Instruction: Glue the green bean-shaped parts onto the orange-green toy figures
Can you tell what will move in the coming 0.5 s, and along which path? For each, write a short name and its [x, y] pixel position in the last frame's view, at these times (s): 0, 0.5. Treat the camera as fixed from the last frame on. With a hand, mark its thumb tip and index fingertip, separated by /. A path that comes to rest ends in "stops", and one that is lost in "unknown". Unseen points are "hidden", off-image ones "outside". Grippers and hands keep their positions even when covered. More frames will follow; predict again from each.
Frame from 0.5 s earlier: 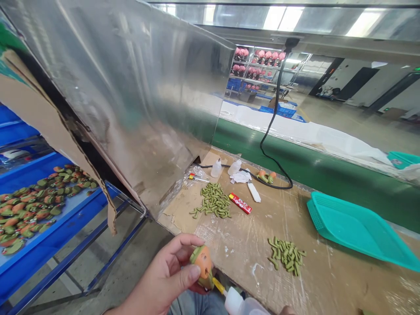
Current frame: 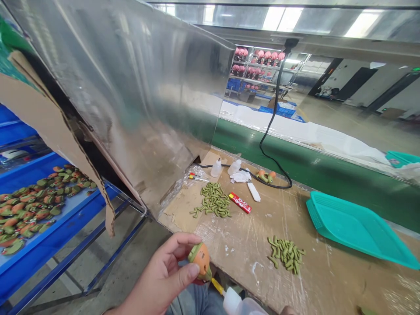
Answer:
orange-green toy figure: [200, 262] [197, 250]
left hand: [202, 261]/[200, 244] [201, 248]/[198, 234]

